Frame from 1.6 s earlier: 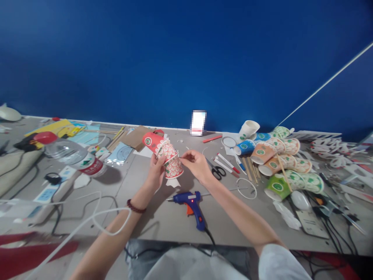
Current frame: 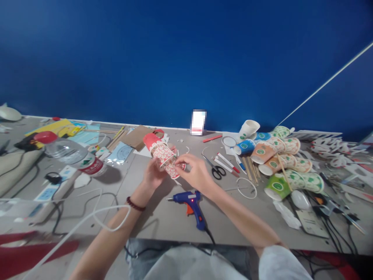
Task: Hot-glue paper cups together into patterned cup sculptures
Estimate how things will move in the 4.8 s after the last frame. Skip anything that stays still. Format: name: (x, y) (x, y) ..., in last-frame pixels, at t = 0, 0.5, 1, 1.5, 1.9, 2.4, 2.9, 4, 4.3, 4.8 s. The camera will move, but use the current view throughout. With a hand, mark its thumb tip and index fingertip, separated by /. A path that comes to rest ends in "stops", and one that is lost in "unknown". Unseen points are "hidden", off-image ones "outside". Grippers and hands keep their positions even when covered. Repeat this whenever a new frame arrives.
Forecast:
red and white paper cup fish sculpture: (163, 153) (164, 154) (163, 154) (163, 154) (164, 154) (165, 154) (167, 156) (164, 147) (165, 151) (171, 158)
left hand: (159, 155)/(169, 148) (163, 157)/(172, 151) (165, 158)/(171, 150) (166, 158)/(170, 149) (166, 158)/(171, 150) (167, 159)/(171, 150) (157, 152)/(172, 152) (170, 162)/(167, 153) (168, 158)/(167, 153) (169, 158)/(177, 158)
right hand: (175, 167)/(174, 168) (178, 167)/(175, 169) (180, 166)/(177, 170) (179, 167)/(178, 169) (180, 167)/(178, 169) (180, 166)/(179, 167) (186, 157)/(182, 153) (183, 157)/(187, 147) (179, 173)/(180, 155) (185, 157)/(182, 142)

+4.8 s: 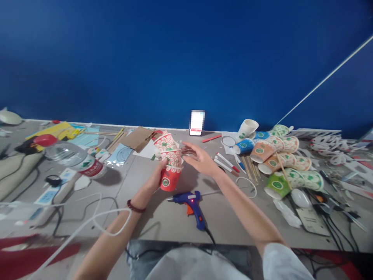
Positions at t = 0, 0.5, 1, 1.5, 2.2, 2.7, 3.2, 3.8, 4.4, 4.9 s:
red and white paper cup fish sculpture: (170, 159) (171, 159) (171, 159) (171, 158) (170, 158) (169, 155) (169, 154) (180, 146) (192, 138) (173, 144)
left hand: (168, 158)/(176, 159) (169, 159)/(177, 157) (170, 159)/(178, 158) (169, 159)/(178, 159) (169, 158)/(176, 157) (171, 160)/(169, 152) (169, 158)/(168, 153) (166, 154)/(166, 153) (160, 152)/(165, 158) (165, 158)/(171, 151)
right hand: (184, 157)/(181, 143) (184, 158)/(177, 145) (184, 158)/(178, 145) (184, 159)/(178, 145) (189, 153)/(185, 144) (187, 159)/(185, 150) (186, 165)/(185, 152) (195, 157)/(195, 147) (206, 148)/(206, 140) (187, 157)/(187, 144)

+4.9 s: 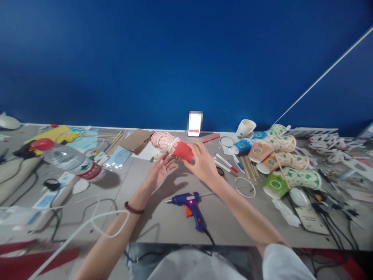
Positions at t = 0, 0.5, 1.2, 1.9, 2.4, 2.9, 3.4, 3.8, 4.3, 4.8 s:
red and white paper cup fish sculpture: (171, 145) (159, 148) (162, 151) (165, 153) (164, 154) (165, 156) (166, 156) (166, 157) (166, 157) (167, 160)
black-handled scissors: (218, 171) (218, 171) (218, 171) (214, 167) (214, 169) (197, 171) stops
right hand: (186, 158)/(185, 145) (172, 175)/(166, 168) (231, 164)/(229, 165) (220, 172)/(220, 172) (212, 176)/(217, 173) (199, 178)/(205, 174) (196, 177)/(202, 174) (195, 178)/(202, 175) (198, 175)/(202, 173) (198, 176)/(201, 173)

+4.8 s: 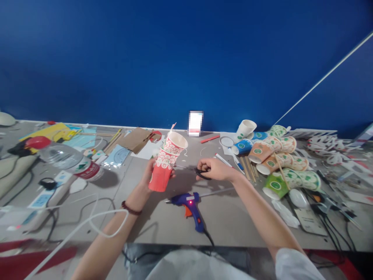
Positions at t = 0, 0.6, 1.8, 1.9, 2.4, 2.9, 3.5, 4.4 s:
left hand: (159, 157)/(171, 160) (161, 156)/(171, 161) (159, 157)/(168, 159) (159, 158)/(167, 159) (160, 160)/(167, 158) (155, 154)/(163, 156) stops
right hand: (198, 176)/(200, 173) (189, 184)/(196, 175) (192, 184)/(200, 176) (194, 183)/(201, 175) (204, 182)/(208, 176) (198, 179)/(205, 172) (197, 180)/(206, 174) (200, 179)/(208, 174)

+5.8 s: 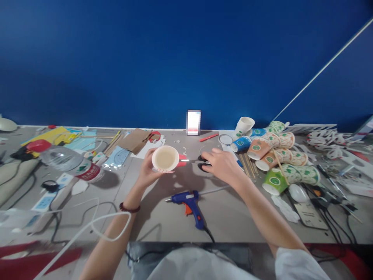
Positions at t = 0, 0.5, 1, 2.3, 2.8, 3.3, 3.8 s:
red and white paper cup fish sculpture: (166, 159) (167, 162) (167, 161) (164, 166) (161, 166) stops
black-handled scissors: (196, 160) (196, 160) (195, 161) (192, 170) (188, 172) stops
left hand: (169, 171)/(162, 151) (170, 174)/(159, 155) (171, 173)/(161, 156) (163, 157)/(161, 158) (159, 165)/(155, 161) (158, 168)/(153, 164) (159, 174)/(152, 169)
right hand: (204, 164)/(205, 160) (204, 162)/(205, 159) (202, 163)/(203, 160) (196, 175)/(200, 173) (192, 179)/(198, 174) (193, 178)/(197, 175) (195, 176)/(196, 172)

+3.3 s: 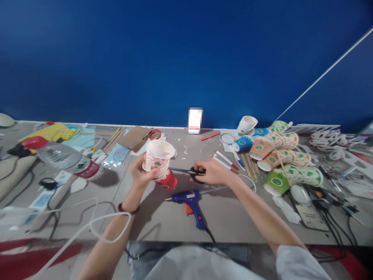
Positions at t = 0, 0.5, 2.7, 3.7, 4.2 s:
red and white paper cup fish sculpture: (160, 163) (161, 164) (170, 177) (157, 161) (154, 157)
black-handled scissors: (188, 171) (189, 172) (189, 176) (190, 168) (198, 157)
left hand: (158, 166)/(153, 163) (160, 173)/(152, 168) (173, 192)/(161, 167) (157, 170)/(148, 155) (148, 162)/(147, 146)
right hand: (193, 178)/(198, 174) (196, 176)/(197, 171) (191, 179)/(193, 173) (197, 171)/(196, 167) (202, 160)/(206, 161)

